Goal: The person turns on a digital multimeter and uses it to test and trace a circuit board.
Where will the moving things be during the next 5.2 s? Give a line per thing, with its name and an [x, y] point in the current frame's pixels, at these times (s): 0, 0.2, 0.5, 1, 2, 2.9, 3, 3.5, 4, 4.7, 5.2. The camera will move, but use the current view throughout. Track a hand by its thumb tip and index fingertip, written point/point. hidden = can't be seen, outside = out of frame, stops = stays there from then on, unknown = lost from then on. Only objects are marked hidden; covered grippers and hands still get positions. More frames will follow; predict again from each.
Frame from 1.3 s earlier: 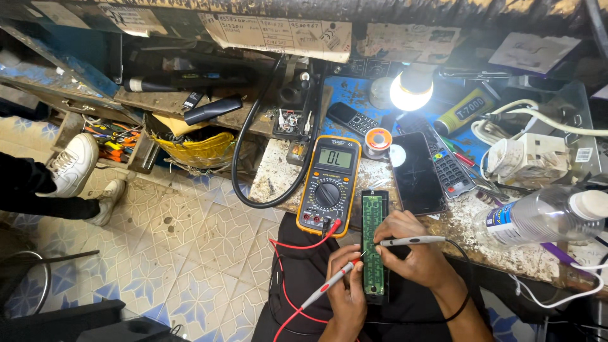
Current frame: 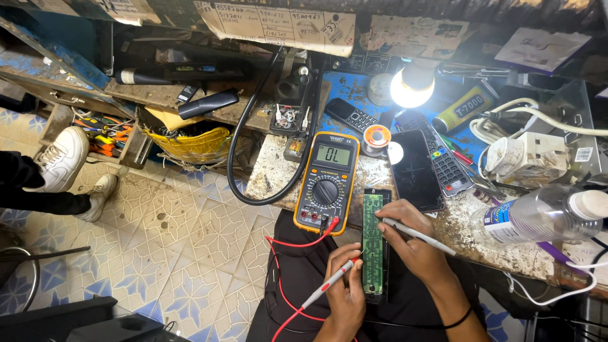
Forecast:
right hand: [380, 224]/[374, 217] [383, 223]/[375, 215] [383, 223]/[375, 214] [388, 221]/[377, 210] [389, 218]/[378, 206] stops

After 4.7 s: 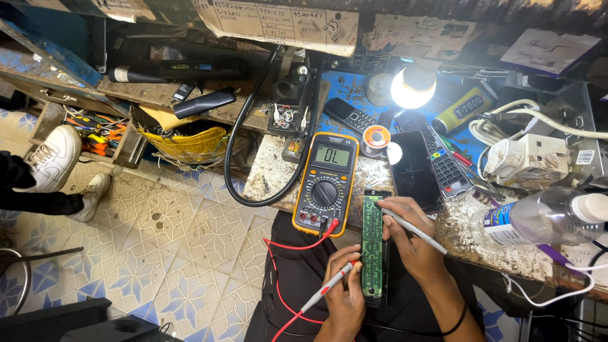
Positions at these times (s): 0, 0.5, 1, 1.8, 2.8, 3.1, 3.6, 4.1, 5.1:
green circuit board in black casing: [374, 248] [374, 247] [375, 247] [374, 247] [374, 248] [374, 247] [376, 251] [390, 260] [397, 289]
gray test probe with red lead: [328, 287] [328, 286] [328, 287] [329, 288] [329, 287] [328, 286] [328, 280] [329, 300] outside
gray test probe with black lead: [414, 231] [414, 231] [415, 231] [414, 231] [414, 232] [414, 234] [412, 267] [441, 325] outside
left hand: [355, 264]/[359, 255] [355, 264]/[359, 255] [355, 264]/[360, 255] [355, 264]/[359, 256] [356, 264]/[359, 256] [356, 264]/[360, 256] [364, 265]/[366, 259] [371, 282]/[375, 274] outside/[380, 331]
right hand: [388, 219]/[378, 205] [389, 219]/[377, 205] [389, 219]/[377, 205] [389, 218]/[378, 204] [389, 220]/[378, 205] [388, 220]/[377, 206] [390, 243]/[379, 225] [420, 300]/[413, 287] outside/[415, 334]

